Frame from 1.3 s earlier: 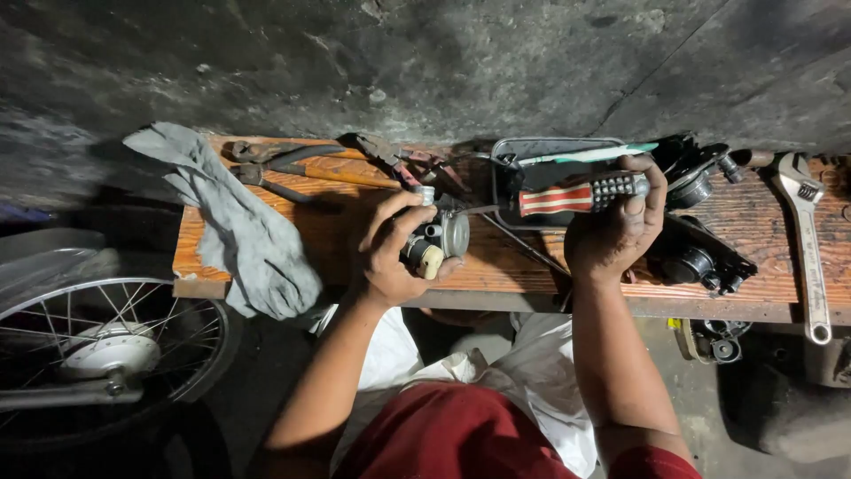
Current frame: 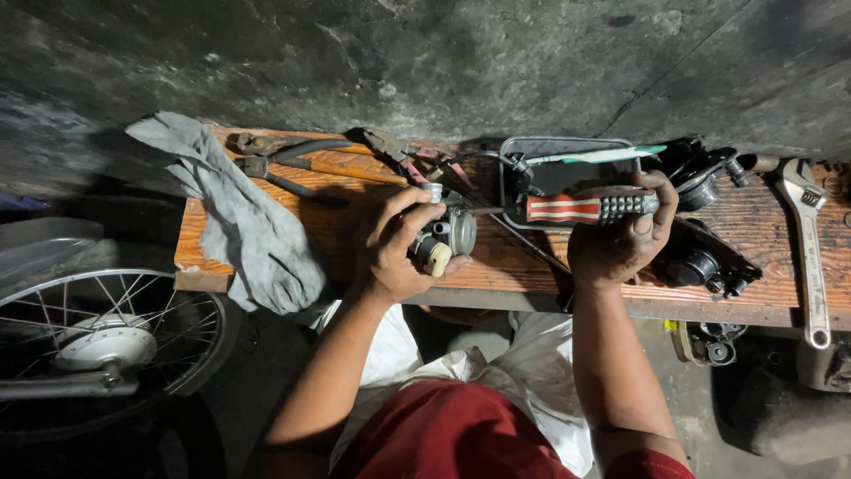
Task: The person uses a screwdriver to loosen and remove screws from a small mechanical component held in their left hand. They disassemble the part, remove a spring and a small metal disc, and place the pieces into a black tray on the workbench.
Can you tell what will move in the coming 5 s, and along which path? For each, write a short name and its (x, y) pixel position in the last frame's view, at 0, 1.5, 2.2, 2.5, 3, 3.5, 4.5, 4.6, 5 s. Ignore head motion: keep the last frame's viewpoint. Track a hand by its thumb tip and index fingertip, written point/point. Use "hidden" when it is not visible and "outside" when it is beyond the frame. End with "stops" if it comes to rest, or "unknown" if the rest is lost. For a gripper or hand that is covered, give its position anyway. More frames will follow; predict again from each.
right hand: (649, 218)/(642, 184) (640, 182)/(633, 178) (687, 203)/(657, 190) (665, 190)/(644, 190) (659, 185)/(630, 169) (613, 195)/(612, 163) (607, 218)/(634, 169) stops

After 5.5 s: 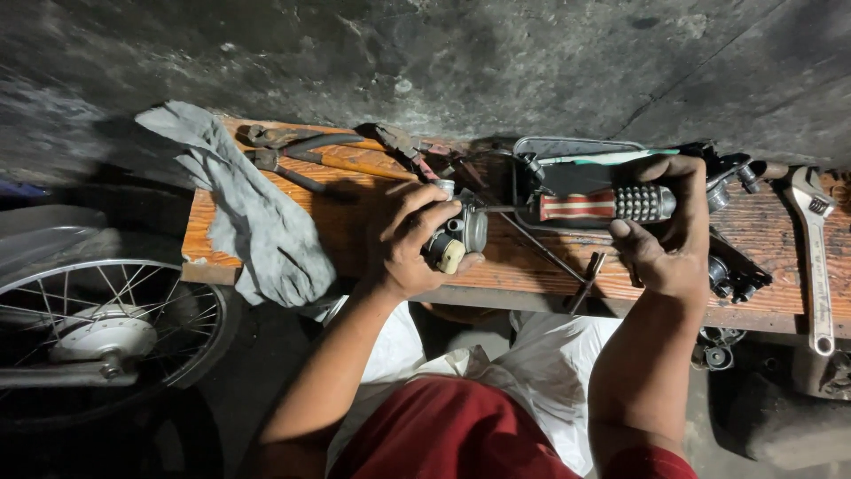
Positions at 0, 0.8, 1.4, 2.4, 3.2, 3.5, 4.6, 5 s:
left hand: (480, 250)/(457, 204) (482, 253)/(458, 194) (477, 256)/(472, 201) stops
right hand: (620, 224)/(655, 178) (626, 202)/(640, 176) (624, 200)/(638, 175) (629, 207)/(639, 183) (635, 204)/(638, 182) (610, 224)/(656, 180) (613, 219)/(649, 179) (630, 208)/(641, 177)

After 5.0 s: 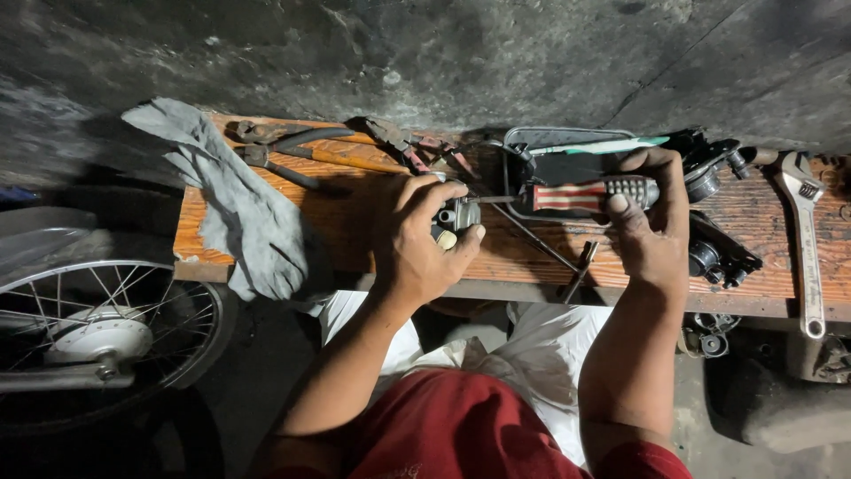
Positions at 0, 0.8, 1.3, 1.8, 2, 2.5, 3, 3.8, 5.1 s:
screwdriver with stars-and-stripes handle: (578, 196) (568, 181) (570, 182) (568, 179) (570, 178) (569, 180) (570, 183) (571, 180) (568, 186)
small metal carburetor with cream cap: (452, 214) (447, 198) (448, 198) (448, 194) (448, 195) (448, 196) (447, 196) stops
left hand: (478, 231)/(466, 196) (472, 215)/(461, 179) stops
right hand: (619, 194)/(629, 164) (605, 183)/(620, 151) (616, 169)/(616, 149) (631, 162)/(620, 148) (623, 165)/(615, 150) (616, 172)/(629, 150) (622, 172)/(638, 151) (620, 178)/(658, 142) (612, 183)/(615, 160)

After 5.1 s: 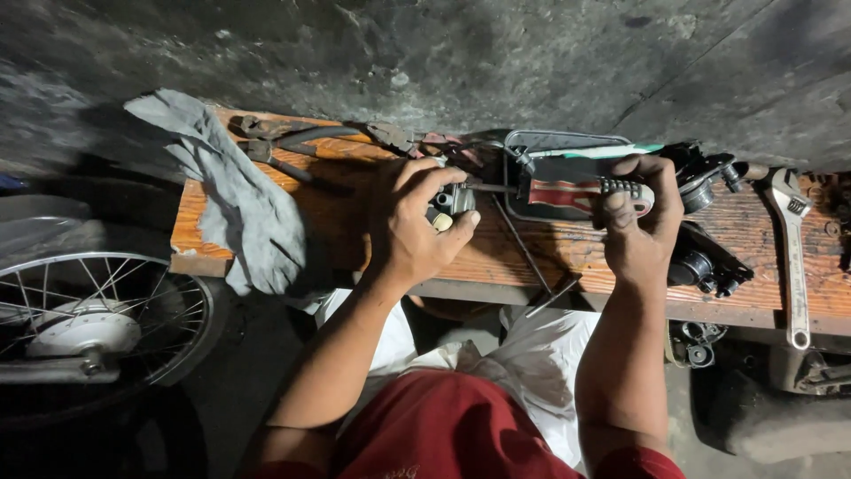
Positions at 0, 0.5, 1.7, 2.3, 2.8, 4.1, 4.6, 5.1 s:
screwdriver with stars-and-stripes handle: (572, 193) (578, 193) (577, 190) (595, 192) (565, 230) stops
right hand: (616, 191)/(618, 170) (610, 202)/(638, 163) (598, 209)/(642, 162) (627, 217)/(673, 175) (584, 242)/(618, 221) (580, 228)/(606, 212) (599, 213)/(615, 203) (594, 232)/(623, 203)

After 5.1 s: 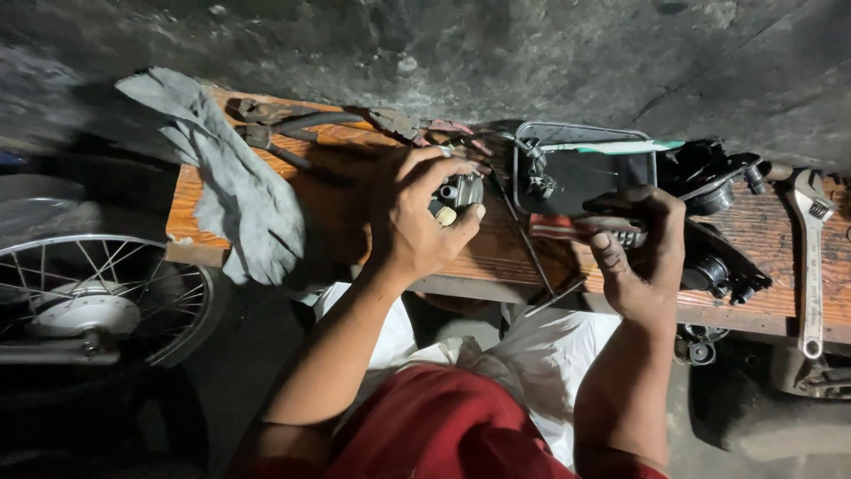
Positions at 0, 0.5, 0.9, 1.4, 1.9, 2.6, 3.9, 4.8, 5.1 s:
right hand: (602, 227)/(634, 196) (587, 244)/(627, 203) (583, 247)/(628, 210) (586, 238)/(629, 205) (581, 239)/(624, 205) (589, 246)/(625, 203) (590, 258)/(629, 218) (600, 228)/(626, 199) (595, 244)/(626, 200)

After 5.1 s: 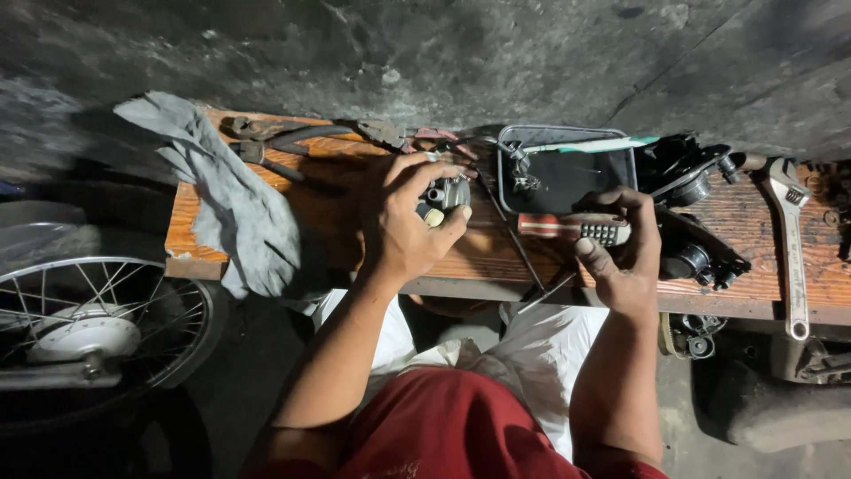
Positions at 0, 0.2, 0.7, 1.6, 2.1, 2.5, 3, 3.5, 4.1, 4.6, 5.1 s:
right hand: (578, 241)/(605, 198) (604, 222)/(597, 202) (588, 228)/(611, 199) (591, 229)/(612, 200) (593, 230)/(611, 203) (589, 230)/(600, 211) (593, 226)/(604, 202) (588, 223)/(603, 202) (573, 245)/(607, 206) (569, 253)/(603, 212) (567, 253)/(603, 207)

